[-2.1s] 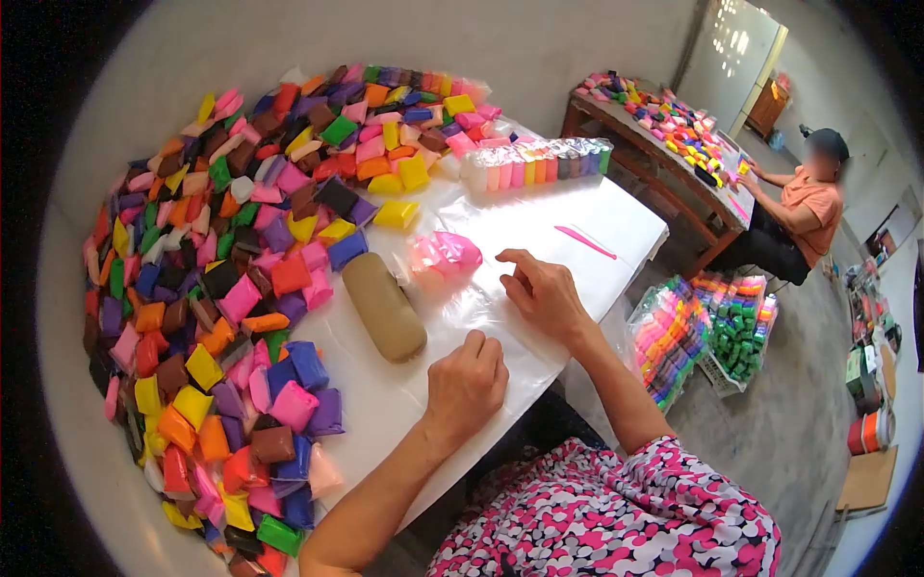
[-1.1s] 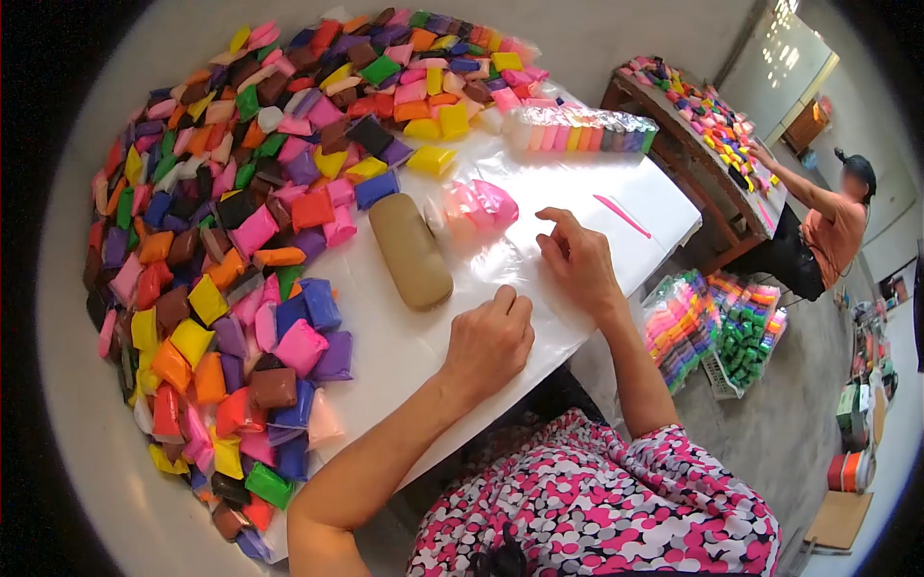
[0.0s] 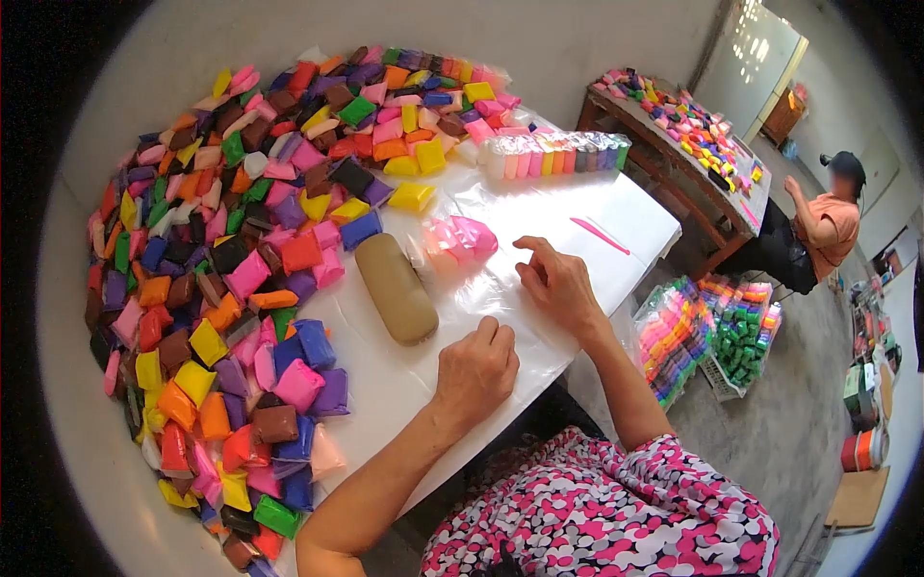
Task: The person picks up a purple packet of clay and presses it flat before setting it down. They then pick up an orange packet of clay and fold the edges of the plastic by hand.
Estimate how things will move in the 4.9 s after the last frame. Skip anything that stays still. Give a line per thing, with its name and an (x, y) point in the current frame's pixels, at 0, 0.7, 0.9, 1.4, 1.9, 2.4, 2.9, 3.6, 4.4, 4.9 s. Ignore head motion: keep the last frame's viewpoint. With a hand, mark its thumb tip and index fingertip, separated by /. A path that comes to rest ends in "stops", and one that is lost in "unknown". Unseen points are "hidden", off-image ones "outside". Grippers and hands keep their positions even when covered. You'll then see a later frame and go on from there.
right hand: (522, 270)/(521, 246) (523, 267)/(520, 245) (523, 267)/(520, 245) (478, 307)/(468, 285) unknown

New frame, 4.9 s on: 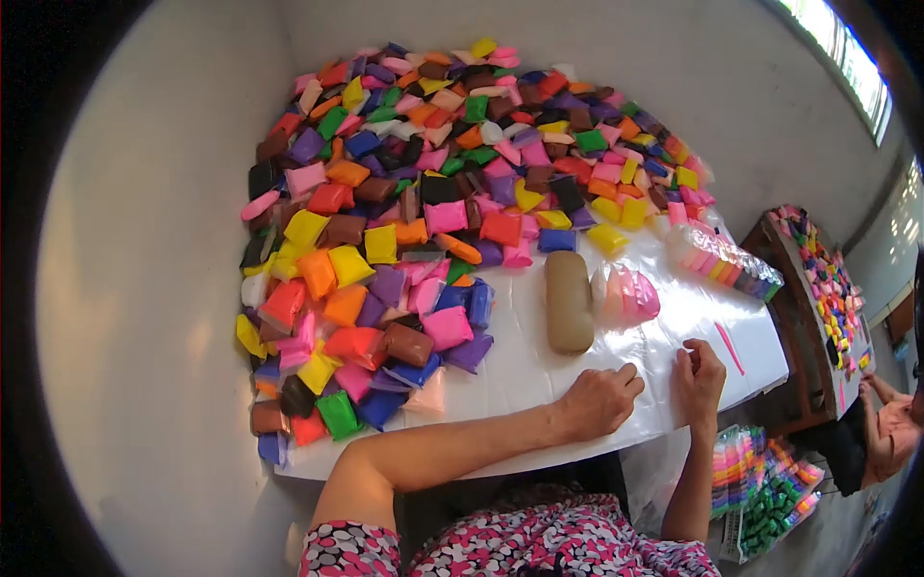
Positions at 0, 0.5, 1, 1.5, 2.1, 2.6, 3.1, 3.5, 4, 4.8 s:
yellow clay packet: (528, 199) (528, 199) (528, 199) (528, 199) (528, 199) (528, 199) (551, 197) (577, 195) (672, 365) (661, 393)
left hand: (626, 402)/(626, 394) (630, 406)/(639, 392) (619, 376)/(633, 333) (612, 396)/(630, 344) (563, 359)/(569, 320) (518, 204)/(509, 200) (541, 195)/(534, 192) (560, 168)/(555, 183) (671, 327)/(663, 337) (647, 408)/(638, 400)
right hand: (684, 353)/(688, 344) (681, 352)/(686, 348) (678, 353)/(684, 352) (678, 354)/(684, 352) (679, 353)/(683, 350) (679, 351)/(683, 350) (679, 351)/(683, 350) (681, 351)/(686, 347) (684, 388)/(688, 343) (665, 412)/(674, 392)

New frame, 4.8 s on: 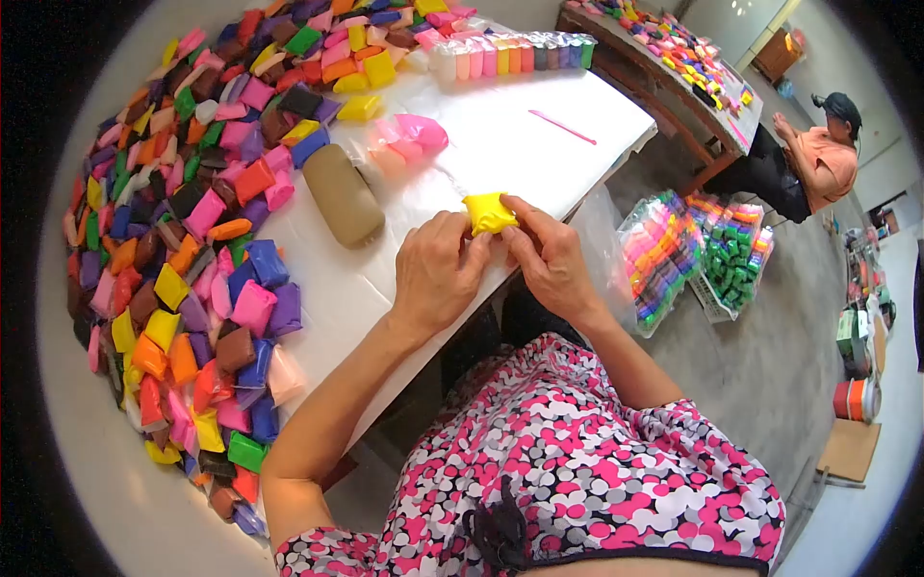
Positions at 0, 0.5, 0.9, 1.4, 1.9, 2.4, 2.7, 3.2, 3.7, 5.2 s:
yellow clay packet: (488, 213) (486, 209) (482, 211) (483, 210) (491, 209) (515, 214) (516, 213) (529, 200) (467, 107) (442, 113)
left hand: (484, 240)/(469, 238) (474, 236)/(464, 237) (472, 236)/(457, 245) (474, 239)/(468, 236) (473, 243)/(472, 244) (481, 251)/(485, 245) (488, 255)/(486, 251) (493, 259)/(498, 242) (496, 262)/(500, 241) (419, 148)/(408, 91)
right hand: (507, 231)/(506, 204) (509, 231)/(518, 222) (504, 232)/(520, 237) (506, 236)/(522, 234) (514, 235)/(530, 242) (516, 221)/(516, 220) (519, 222)/(519, 212) (503, 218)/(525, 169) (469, 126)/(464, 100) (448, 135)/(442, 113)

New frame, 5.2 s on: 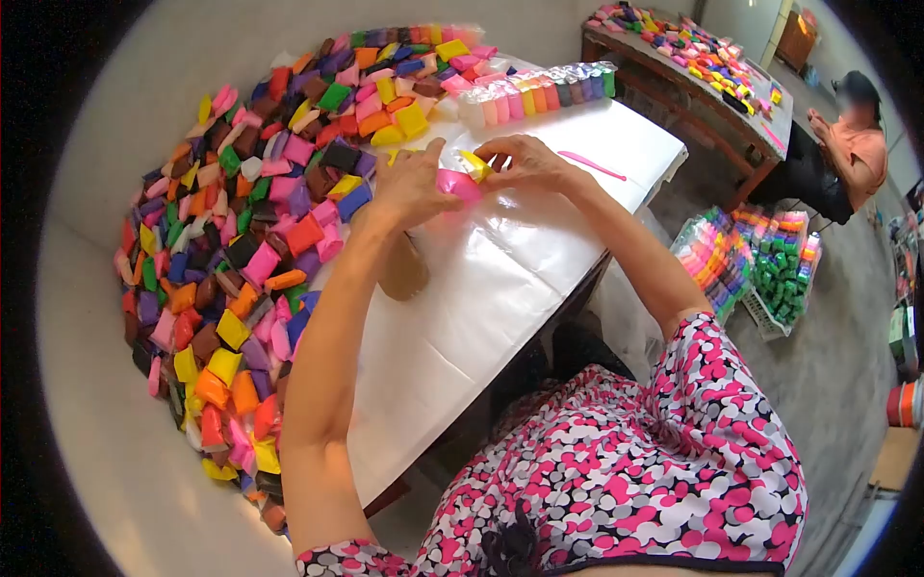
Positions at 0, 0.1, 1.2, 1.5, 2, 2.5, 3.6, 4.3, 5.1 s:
left hand: (456, 202)/(439, 146) (460, 203)/(443, 150) (461, 200)/(455, 134) (456, 204)/(444, 131) (460, 194)/(450, 134) (441, 191)/(435, 124) (543, 305)/(551, 291) stops
right hand: (482, 187)/(474, 163) (482, 186)/(475, 163) (473, 190)/(464, 168) (480, 190)/(471, 166) (475, 192)/(467, 164) (479, 194)/(471, 162) (481, 191)/(473, 161) (497, 196)/(482, 157) (508, 230)/(511, 220)

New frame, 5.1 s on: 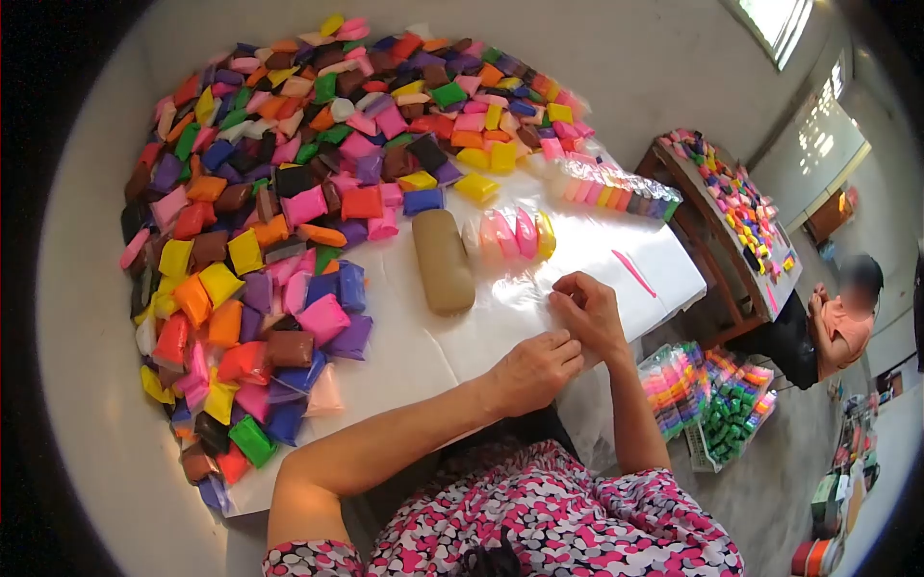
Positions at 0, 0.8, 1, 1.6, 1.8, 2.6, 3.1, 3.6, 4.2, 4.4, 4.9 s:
right hand: (554, 298)/(559, 290) (585, 297)/(589, 280) (763, 395)/(807, 337) unknown

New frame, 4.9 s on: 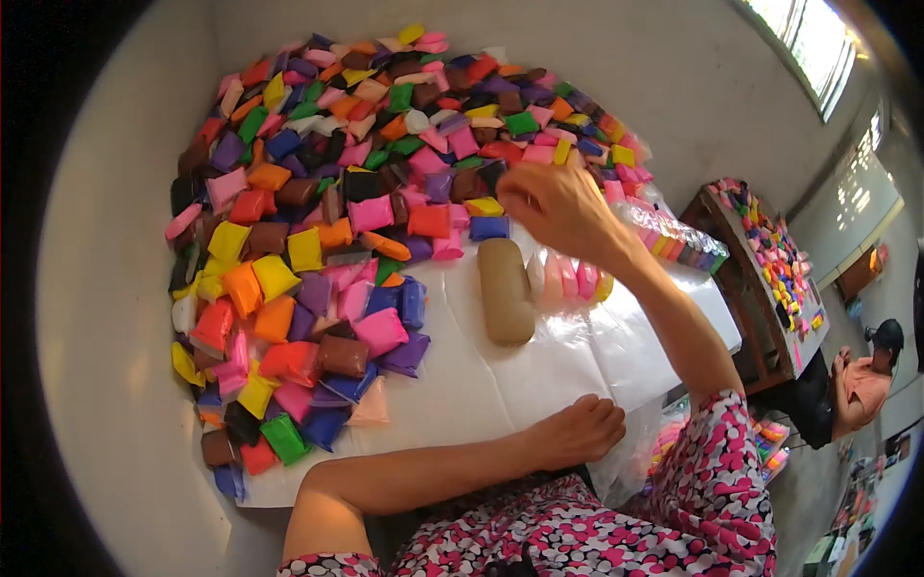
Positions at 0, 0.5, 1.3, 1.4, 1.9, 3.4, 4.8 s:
purple clay packet: (452, 124) (452, 124) (476, 144) (487, 161) (612, 329) (620, 368) (620, 369)
left hand: (598, 439)/(604, 425) (596, 443)/(591, 438) (601, 438)/(607, 424) (598, 439)/(608, 422) (604, 431)/(613, 411) (600, 382)/(601, 377) (597, 385)/(599, 379)
right hand: (507, 198)/(517, 200) (468, 126)/(451, 111) (486, 138)/(487, 148) (500, 154)/(498, 166) (625, 318)/(613, 313) (642, 345)/(622, 351) (640, 344)/(624, 346)

